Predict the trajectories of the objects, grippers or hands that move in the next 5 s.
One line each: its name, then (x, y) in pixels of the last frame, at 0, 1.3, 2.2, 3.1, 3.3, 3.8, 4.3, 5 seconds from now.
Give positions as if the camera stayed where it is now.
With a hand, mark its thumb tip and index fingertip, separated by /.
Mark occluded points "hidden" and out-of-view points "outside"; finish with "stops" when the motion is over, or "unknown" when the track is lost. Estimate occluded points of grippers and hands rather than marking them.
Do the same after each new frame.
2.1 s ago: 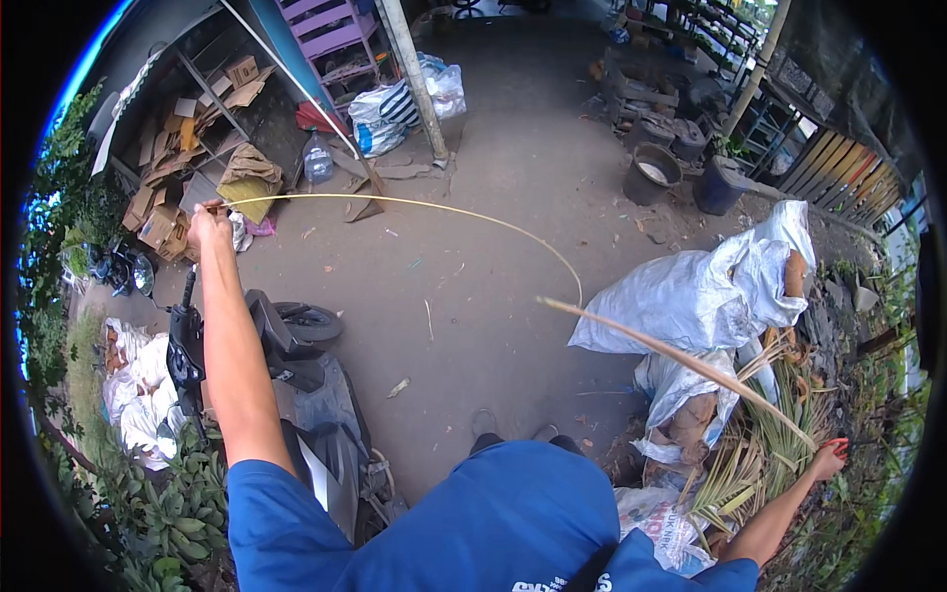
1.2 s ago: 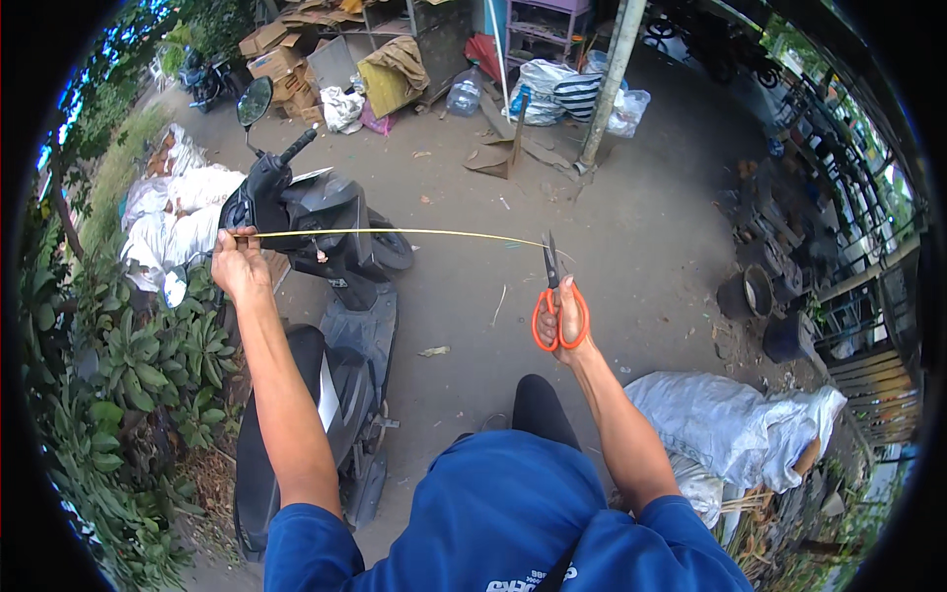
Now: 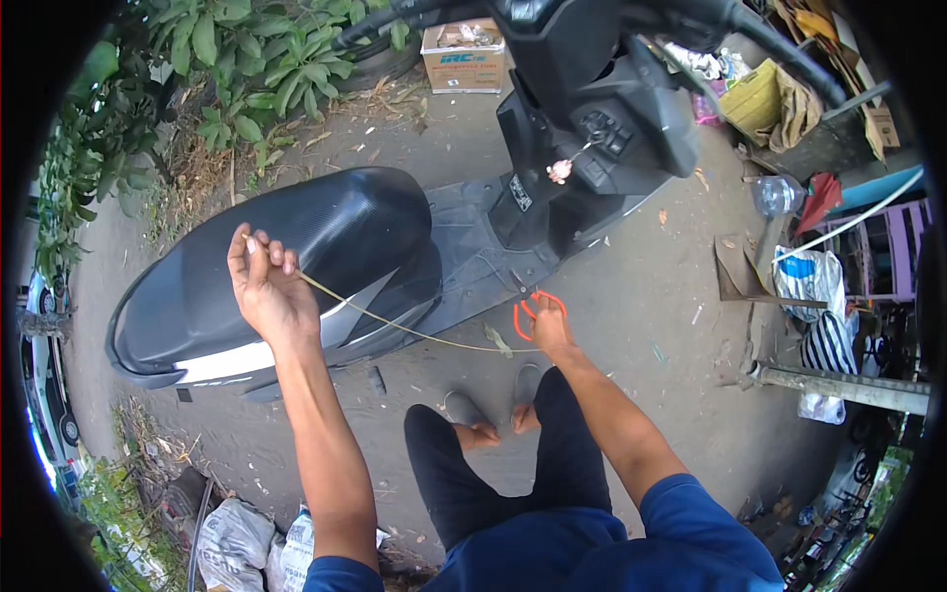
orange-handled scissors: (533, 305) (506, 278) stops
thin yellow palm-leaf rib: (407, 330) (541, 292) (446, 181) (521, 165) (527, 179) (530, 136) stops
left hand: (248, 236)/(248, 225) (434, 227)/(432, 213) (400, 192)/(403, 186) (407, 195)/(409, 187) (409, 196)/(412, 187) (417, 192)/(421, 185) stops
right hand: (531, 316)/(544, 293) (487, 251)/(487, 247) (480, 178)/(481, 172) (540, 180)/(533, 171) (546, 193)/(545, 187) (561, 131)/(566, 123) (558, 117)/(559, 108) (555, 99)/(561, 93)

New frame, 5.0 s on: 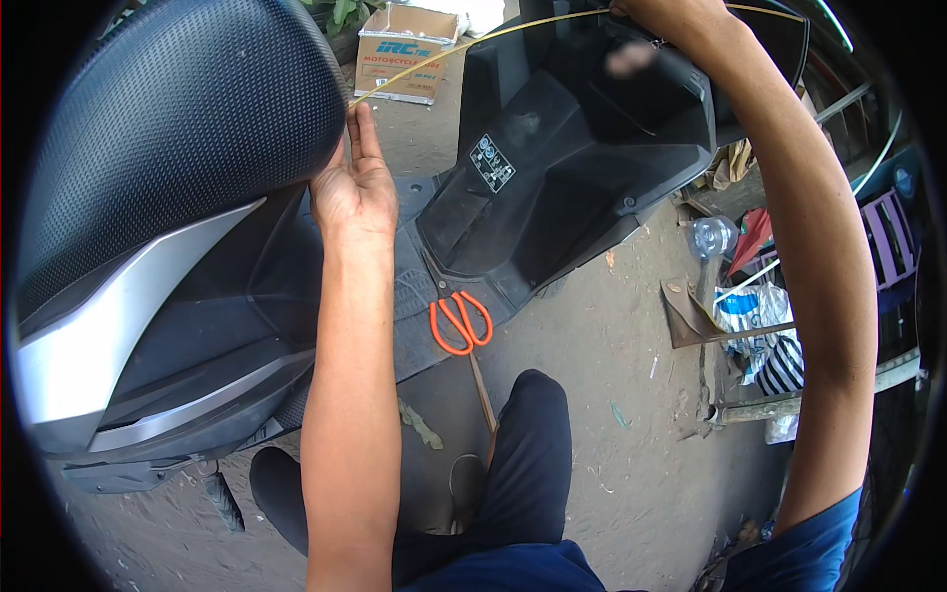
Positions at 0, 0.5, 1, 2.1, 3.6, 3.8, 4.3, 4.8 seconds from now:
thin yellow palm-leaf rib: (584, 13) (579, 11) (579, 11) (601, 12) (436, 39) (426, 43) stops
left hand: (331, 122)/(331, 112) (334, 119)/(332, 108) (341, 115)/(342, 106) (360, 189)/(358, 168) (300, 104)/(313, 92) (306, 89)/(315, 77) (312, 90)/(321, 88) (305, 104)/(319, 90)
right hand: outside outside outside outside/(691, 18) (622, 8)/outside (602, 31)/(576, 13) (530, 31)/(540, 17) (495, 16)/(486, 19)

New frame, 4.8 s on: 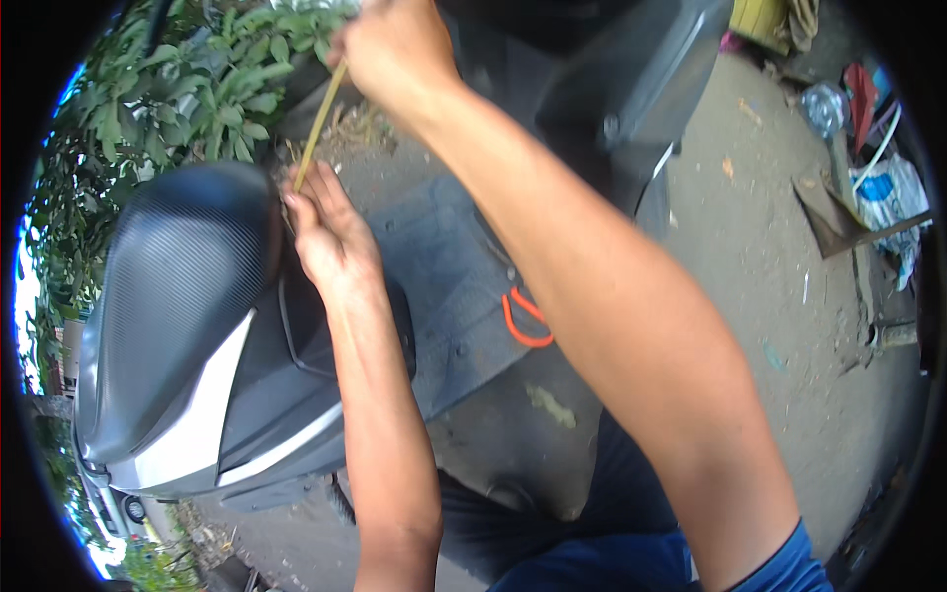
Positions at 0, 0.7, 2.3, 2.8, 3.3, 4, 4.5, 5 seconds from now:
thin yellow palm-leaf rib: (333, 89) outside (320, 100) (327, 84) outside outside outside outside
right hand: (355, 21)/(359, 25) outside/(344, 9) outside/(351, 5) outside (367, 1)/(353, 33) outside/(350, 28) outside/(357, 30) (363, 1)/(352, 34)

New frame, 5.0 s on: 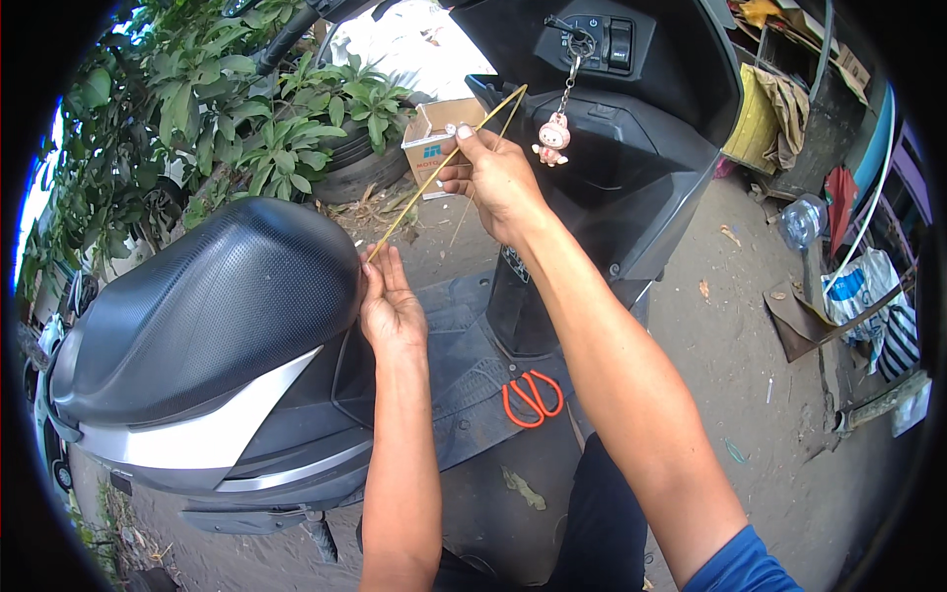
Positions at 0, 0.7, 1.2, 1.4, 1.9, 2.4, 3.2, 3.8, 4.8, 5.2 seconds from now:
thin yellow palm-leaf rib: (478, 126) (424, 154) (457, 128) (474, 118) (476, 119) (476, 116) (478, 139) (488, 145) (432, 339) hidden
left hand: (364, 261)/(366, 252) (341, 249)/(347, 238) (350, 253)/(352, 240) (354, 257)/(354, 244) (358, 256)/(357, 244) (359, 254)/(361, 243) (375, 257)/(374, 248) (391, 278)/(405, 274) (436, 366)/(443, 348) unknown
right hand: (462, 125)/(446, 148) (450, 137)/(441, 133) (455, 121)/(439, 143) (461, 122)/(442, 146) (463, 120)/(444, 143) (462, 119)/(442, 140) (474, 124)/(459, 147) (473, 145)/(458, 172) (534, 413)/(549, 394) unknown

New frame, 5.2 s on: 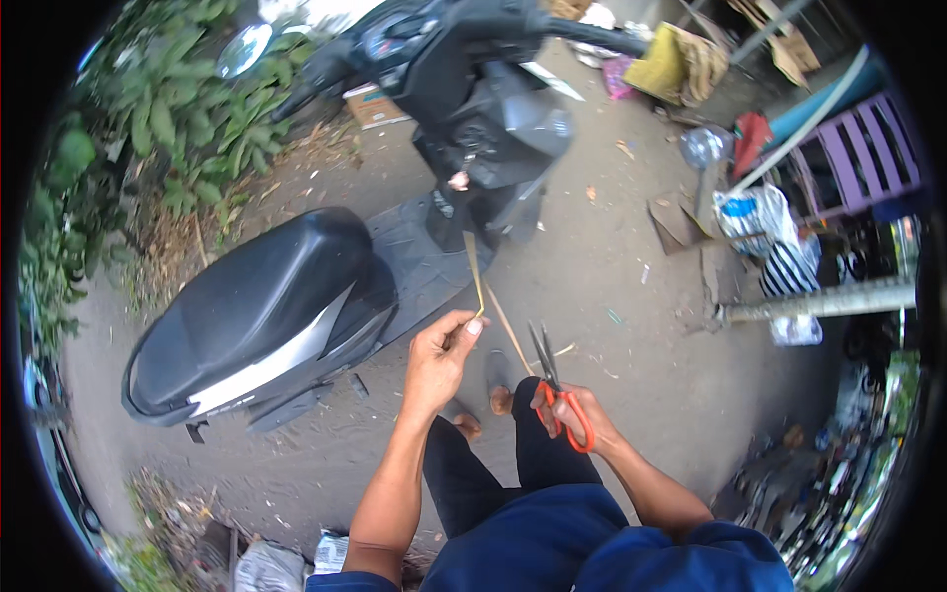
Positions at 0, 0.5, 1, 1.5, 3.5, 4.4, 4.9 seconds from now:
orange-handled scissors: (558, 397) (758, 481) (805, 491) (823, 462) (812, 420) (848, 409) (862, 404)
thin yellow palm-leaf rib: (479, 303) (786, 423) (835, 446) (848, 426) hidden hidden hidden
left hand: (479, 321)/(484, 324) (776, 444)/(763, 441) (823, 460)/(817, 460) (848, 428)/(846, 428) (855, 360)/(854, 361) (869, 375)/(869, 374) (873, 376)/(872, 376)
right hand: (543, 403)/(536, 406) (752, 487)/(733, 492) (810, 485)/(791, 488) (825, 451)/(814, 456) (811, 423)/(808, 428) (826, 412)/(824, 415) (862, 404)/(859, 407)

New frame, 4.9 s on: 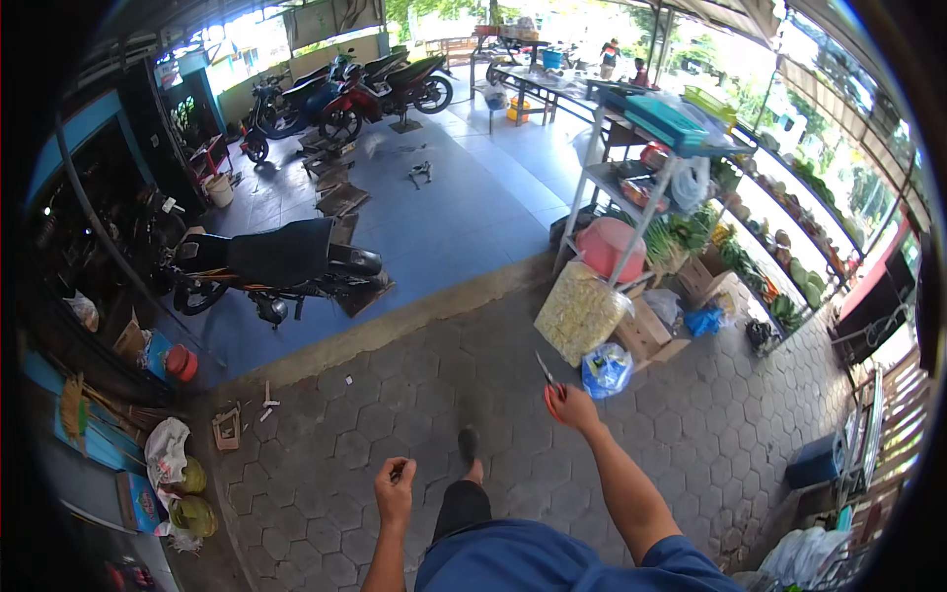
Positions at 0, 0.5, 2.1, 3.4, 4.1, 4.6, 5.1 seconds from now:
orange-handled scissors: (552, 386) hidden (361, 162) (181, 222) (159, 241) (128, 255) (135, 277)
thin yellow palm-leaf rib: hidden hidden (275, 150) (135, 233) (104, 247) (106, 252) (119, 250)
left hand: (414, 464)/(413, 467) (409, 232)/(409, 234) (241, 160)/(240, 161) (131, 235)/(131, 237) (99, 247)/(99, 250) (103, 252)/(104, 253) (117, 250)/(118, 251)
right hand: (553, 394)/(565, 402) (587, 397)/(599, 406) (358, 165)/(365, 165) (183, 217)/(188, 216) (157, 243)/(162, 241) (126, 254)/(131, 255) (133, 277)/(137, 277)

